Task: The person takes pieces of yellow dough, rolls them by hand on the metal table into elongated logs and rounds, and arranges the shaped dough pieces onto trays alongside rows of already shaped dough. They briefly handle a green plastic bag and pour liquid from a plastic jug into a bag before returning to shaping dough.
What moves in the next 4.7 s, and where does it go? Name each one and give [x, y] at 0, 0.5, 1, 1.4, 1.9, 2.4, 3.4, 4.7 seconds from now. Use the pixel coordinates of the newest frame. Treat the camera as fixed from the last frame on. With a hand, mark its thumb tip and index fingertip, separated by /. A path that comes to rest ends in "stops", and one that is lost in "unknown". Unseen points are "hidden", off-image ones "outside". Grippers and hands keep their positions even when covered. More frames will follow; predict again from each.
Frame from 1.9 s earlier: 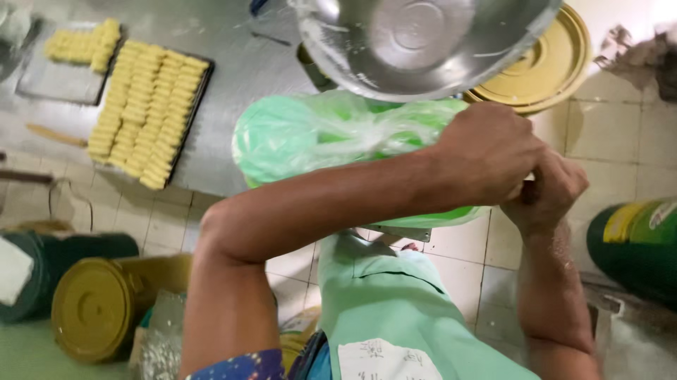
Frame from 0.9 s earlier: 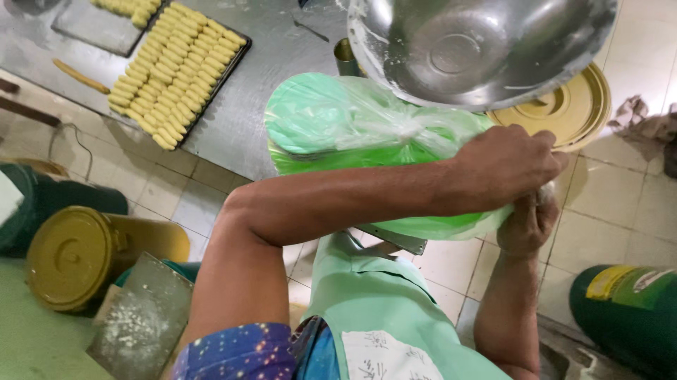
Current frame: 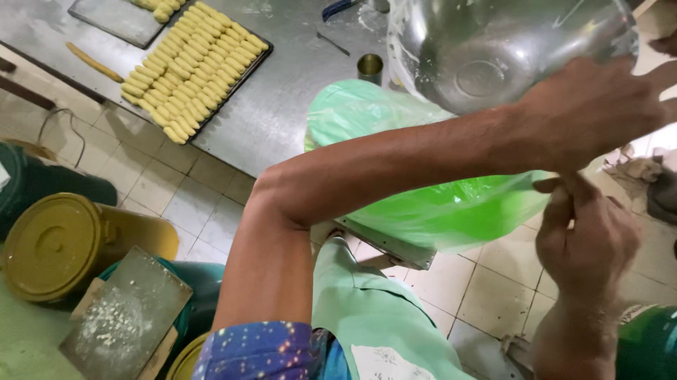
clear plastic bag: [434, 185] [432, 172] [420, 167] [377, 171] [411, 166] [411, 166] hidden hidden
baking tray of dough logs: [195, 71] [195, 71] [195, 71] [195, 71] [195, 71] [195, 71] [214, 86] [189, 121]
left hand: [591, 130]/[644, 105] [500, 82]/[547, 64] [502, 111]/[573, 62] [451, 208]/[488, 132] [366, 107]/[379, 33] [212, 289]/[206, 273] [165, 87]/[173, 94] [100, 90]/[109, 83]
right hand: [554, 183]/[547, 179] [526, 214]/[530, 227] [495, 223]/[538, 163] [479, 231]/[492, 205] outside [257, 235]/[254, 225] [264, 139]/[279, 140] [122, 101]/[125, 92]

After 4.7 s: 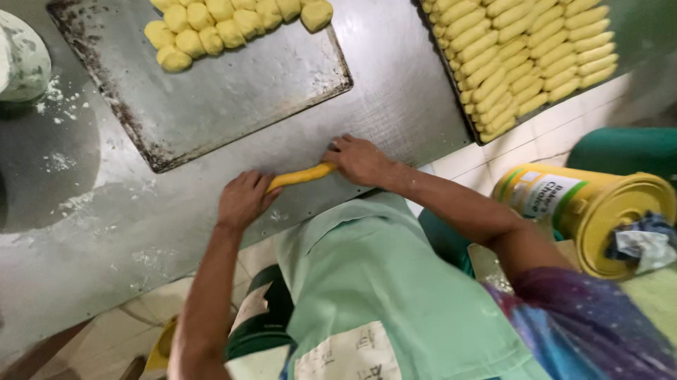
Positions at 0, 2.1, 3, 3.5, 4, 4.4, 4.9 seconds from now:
orange dough rope: [301, 175] [282, 170] stops
yellow dough piece: [316, 15] [412, 122] [408, 116] [424, 114] [397, 124] [411, 123] [427, 123]
small dark rolling pin: hidden [393, 78] [339, 161] [347, 158] [379, 130] [367, 142] [352, 157]
left hand: [278, 193]/[269, 179] [434, 176]/[425, 144] [351, 176]/[351, 153] [358, 173]/[360, 154] [392, 127]/[387, 118] [415, 144]/[411, 141] [375, 185]/[377, 165]
right hand: [339, 169]/[325, 160] [376, 91]/[385, 72] [405, 95]/[420, 88] [410, 114]/[416, 107] [417, 116]/[415, 109] [388, 95]/[397, 97] [401, 89]/[405, 75]

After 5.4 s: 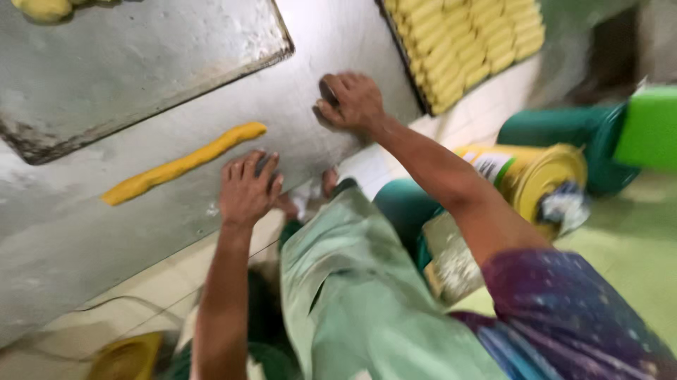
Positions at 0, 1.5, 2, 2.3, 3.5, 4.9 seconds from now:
yellow dough piece: [44, 8] [44, 8] [44, 8] [35, 24] [339, 125] [340, 109]
small dark rolling pin: [262, 164] hidden hidden [356, 125] [308, 68] hidden
left hand: [278, 178]/[273, 157] [261, 175]/[247, 165] [66, 58]/[9, 21] [29, 44]/[4, 27] [357, 172]/[349, 145] [261, 162]/[261, 141]
right hand: [318, 107]/[327, 82] [430, 48]/[429, 27] [413, 65]/[414, 56] [359, 128]/[356, 115] [299, 87]/[303, 70] [318, 112]/[320, 104]

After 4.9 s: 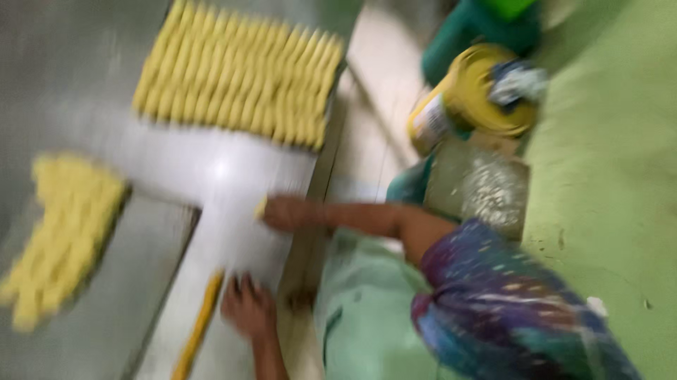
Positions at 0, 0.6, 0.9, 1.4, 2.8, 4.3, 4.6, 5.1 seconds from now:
yellow dough piece: [261, 208] [260, 216] [267, 216] [278, 215] [250, 208] [286, 138] hidden hidden
yellow dough piece: hidden hidden hidden [64, 301] [64, 301] [79, 303] [190, 283] [268, 209]
small dark rolling pin: hidden hidden hidden hidden hidden [288, 194] [290, 194] [258, 196]
left hand: [257, 280]/[245, 269] [267, 224]/[257, 225] [286, 223]/[274, 222] [265, 284]/[255, 273] [255, 308]/[242, 300] [102, 304]/[81, 306] [201, 279]/[189, 290] [294, 226]/[282, 216]
right hand: [253, 222]/[252, 216] [272, 213]/[267, 210] [234, 224]/[244, 216] [231, 221]/[228, 212] [221, 202]/[211, 176] [290, 194]/[280, 188] [290, 193]/[284, 190] [285, 211]/[284, 203]

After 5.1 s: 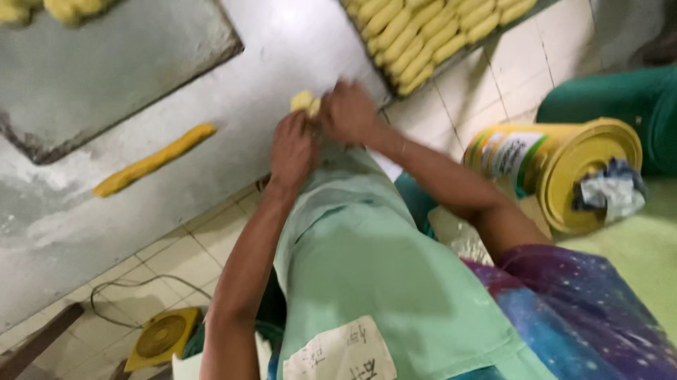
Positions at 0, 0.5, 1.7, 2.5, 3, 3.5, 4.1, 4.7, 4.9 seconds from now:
small dark rolling pin: [308, 79] [279, 51] [236, 144] hidden hidden [236, 155] hidden hidden hidden
left hand: [314, 137]/[312, 118] [349, 163]/[337, 130] [252, 155]/[243, 135] [298, 113]/[290, 102] [343, 147]/[328, 120] [250, 165]/[242, 146] [246, 161]/[239, 142] [233, 163]/[229, 151] [229, 161]/[225, 147]
right hand: [319, 117]/[324, 107] [269, 72]/[272, 57] [292, 77]/[299, 70] [314, 105]/[310, 97] [251, 77]/[264, 72] [282, 95]/[281, 81] [296, 124]/[299, 103] [284, 50]/[298, 18] [305, 120]/[309, 99]

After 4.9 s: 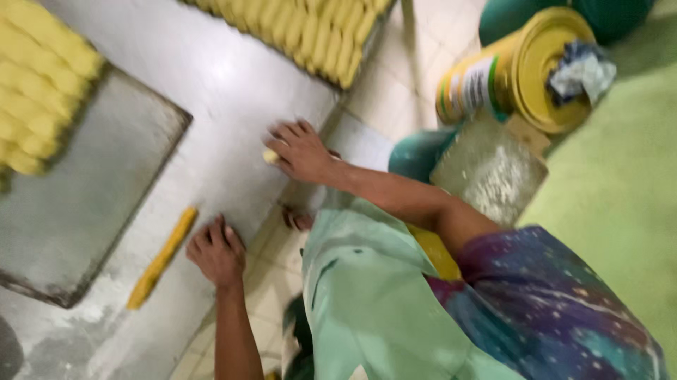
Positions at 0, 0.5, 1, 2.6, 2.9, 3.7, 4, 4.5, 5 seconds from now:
yellow dough piece: hidden outside outside [266, 157] [254, 153] [256, 167] [265, 169] [254, 161] [256, 167]
left hand: [228, 226]/[218, 217] [235, 243]/[223, 241] [135, 277]/[122, 276] [322, 185]/[302, 167] [309, 184]/[288, 165] [250, 222]/[236, 210] [245, 221]/[233, 210] [253, 165]/[243, 165] [302, 171]/[281, 156]

